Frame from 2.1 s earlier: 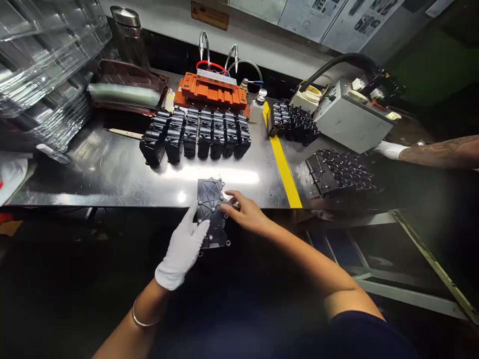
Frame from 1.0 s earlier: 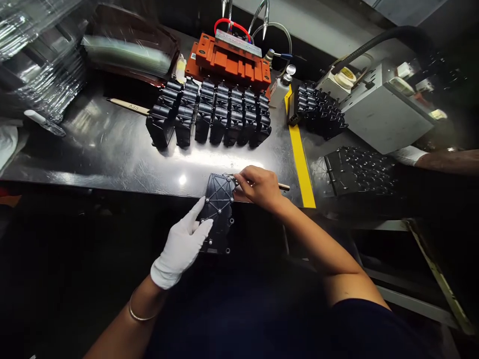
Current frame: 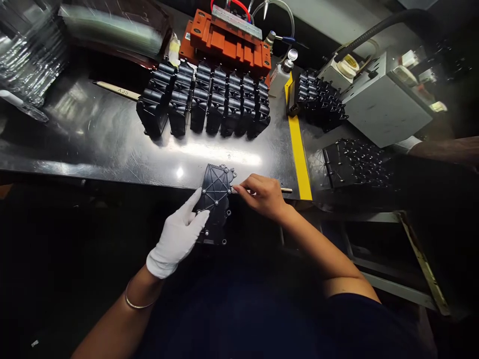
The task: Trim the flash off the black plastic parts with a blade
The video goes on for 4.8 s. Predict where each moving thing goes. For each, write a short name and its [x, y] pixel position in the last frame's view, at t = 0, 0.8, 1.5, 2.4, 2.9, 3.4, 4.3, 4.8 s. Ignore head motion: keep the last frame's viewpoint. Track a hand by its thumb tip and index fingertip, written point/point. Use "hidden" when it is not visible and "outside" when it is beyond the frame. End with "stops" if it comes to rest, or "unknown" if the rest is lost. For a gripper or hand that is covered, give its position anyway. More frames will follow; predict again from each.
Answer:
black ribbed plastic housing: [215, 203] [216, 202] [217, 204] [220, 203] [214, 239] [214, 221] [186, 248] [190, 254]
slim metal trimming knife: [262, 189] [263, 195] [261, 202] [263, 200] [257, 194] [265, 220] [217, 261] [223, 246]
right hand: [235, 187]/[242, 194] [238, 189]/[244, 197] [240, 193]/[244, 201] [244, 191]/[247, 199] [243, 198]/[243, 194] [248, 227]/[243, 218] [210, 261]/[206, 259] [216, 244]/[212, 244]

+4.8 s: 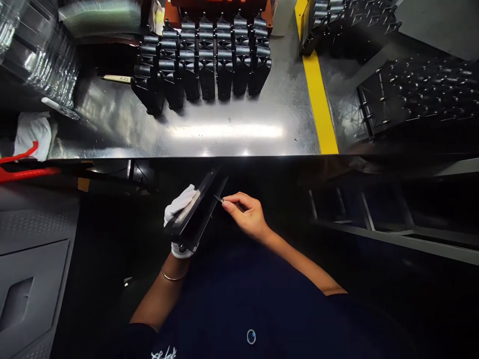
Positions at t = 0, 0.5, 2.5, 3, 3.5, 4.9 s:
black ribbed plastic housing: [198, 210] [194, 192] hidden hidden [177, 194] [199, 249]
slim metal trimming knife: [231, 204] [251, 196] [213, 224] [225, 197] [234, 220] [269, 195]
right hand: [222, 202]/[220, 204] [228, 206]/[228, 186] [203, 227]/[198, 222] [214, 201]/[212, 199] [216, 228]/[212, 224] [253, 219]/[247, 212]

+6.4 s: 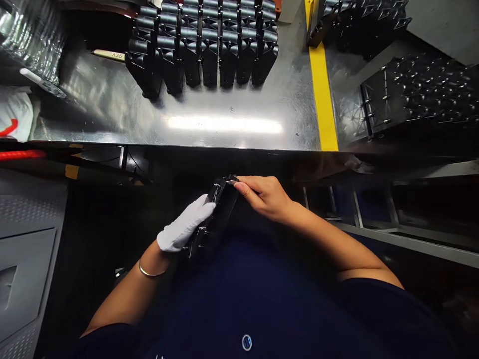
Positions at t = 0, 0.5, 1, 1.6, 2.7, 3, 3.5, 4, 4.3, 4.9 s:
black ribbed plastic housing: [213, 217] [217, 199] [221, 202] [214, 204] [215, 218] [213, 216] [215, 215] [225, 201] [202, 191] [201, 196]
slim metal trimming knife: [242, 184] [266, 191] [266, 190] [266, 189] [254, 196] [255, 195] [256, 196] [249, 192] [238, 193] [230, 188]
left hand: [218, 204]/[220, 199] [224, 216]/[203, 190] [227, 221]/[211, 190] [208, 209]/[203, 193] [213, 215]/[213, 205] [214, 212]/[216, 201] [215, 210]/[217, 201] [208, 192]/[196, 177] [199, 187]/[202, 182] [197, 192]/[201, 183]
right hand: [239, 184]/[235, 189] [235, 209]/[257, 202] [236, 214]/[260, 201] [249, 190]/[251, 198] [235, 232]/[252, 209] [234, 228]/[252, 206] [236, 223]/[256, 209] [231, 193]/[233, 191] [224, 191]/[225, 190] [229, 191]/[224, 190]

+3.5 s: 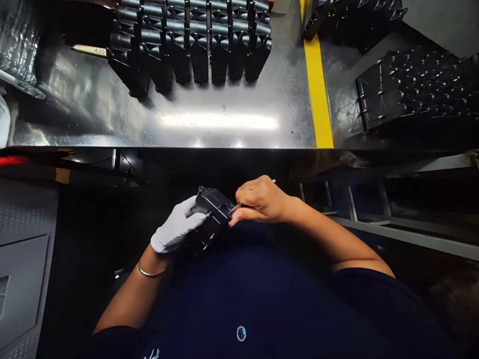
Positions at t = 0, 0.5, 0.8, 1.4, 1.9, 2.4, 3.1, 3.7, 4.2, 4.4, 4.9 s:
black ribbed plastic housing: [210, 218] [220, 203] [197, 194] [196, 198] [196, 201] [195, 201] [189, 204] [198, 204] stops
slim metal trimming knife: [251, 198] [245, 192] [234, 193] [225, 189] [228, 185] [232, 199] [231, 211] [239, 215] [239, 210] [239, 206] [238, 199]
left hand: [209, 213]/[212, 202] [202, 194]/[190, 179] [193, 189]/[196, 183] [192, 194]/[196, 184] [191, 199]/[196, 190] [190, 199]/[194, 190] [196, 214]/[197, 206] [199, 210]/[202, 204] [201, 204]/[205, 203] [200, 203]/[205, 200] [200, 201]/[207, 196]
right hand: [230, 228]/[251, 211] [226, 195]/[228, 191] [219, 193]/[220, 191] [223, 193]/[219, 191] [228, 184]/[231, 190] [224, 202]/[224, 203] [228, 212]/[228, 218] [226, 240]/[237, 222] [225, 228]/[239, 217] [224, 224]/[239, 213] [224, 215]/[236, 207]

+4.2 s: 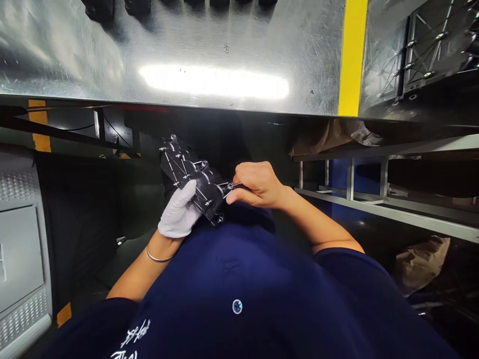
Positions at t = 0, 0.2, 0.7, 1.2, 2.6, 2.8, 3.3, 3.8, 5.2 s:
black ribbed plastic housing: [195, 181] [195, 181] [197, 179] [197, 178] [177, 166] [183, 166] [171, 169] [181, 177] [198, 184]
slim metal trimming knife: [241, 184] [242, 180] [240, 172] [240, 174] [248, 157] [246, 159] [230, 149] [235, 191] [257, 163]
left hand: [197, 177]/[202, 176] [196, 176]/[202, 173] [196, 174]/[204, 169] [195, 173]/[203, 169] [200, 171]/[196, 161] [196, 171]/[193, 154] [183, 177]/[173, 168] [195, 196]/[193, 180] [195, 180]/[193, 176]
right hand: [226, 203]/[240, 192] [224, 200]/[241, 188] [224, 189]/[237, 182] [221, 185]/[238, 183] [225, 163]/[224, 167] [225, 164]/[226, 168] [223, 153]/[220, 157] [215, 214]/[237, 194] [228, 176]/[246, 180]

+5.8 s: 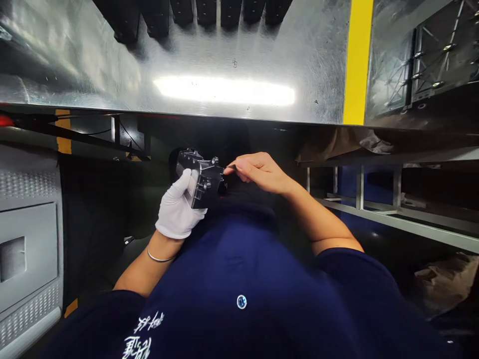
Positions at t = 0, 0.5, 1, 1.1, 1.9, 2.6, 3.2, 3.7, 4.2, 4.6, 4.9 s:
black ribbed plastic housing: [199, 177] [195, 174] [200, 177] [201, 178] [199, 178] [193, 177] [200, 179] [198, 179] [195, 188] [200, 179] [202, 179]
slim metal trimming knife: [234, 168] [231, 170] [233, 170] [234, 175] [237, 180] [237, 174] [238, 169] [235, 173] [252, 149] [243, 179] [243, 180]
left hand: [191, 173]/[190, 168] [193, 170]/[194, 167] [188, 171]/[190, 170] [189, 175]/[190, 171] [194, 177]/[192, 174] [194, 175]/[193, 165] [191, 175]/[188, 172] [193, 176]/[192, 173] [192, 185]/[187, 188] [193, 176]/[195, 169] [194, 176]/[194, 173]
right hand: [236, 166]/[225, 180] [223, 169]/[220, 177] [232, 169]/[226, 177] [232, 176]/[226, 182] [229, 181]/[225, 184] [229, 176]/[225, 180] [235, 171]/[225, 176] [229, 174]/[224, 180] [247, 146]/[238, 157] [221, 181]/[223, 180] [225, 177]/[226, 183]

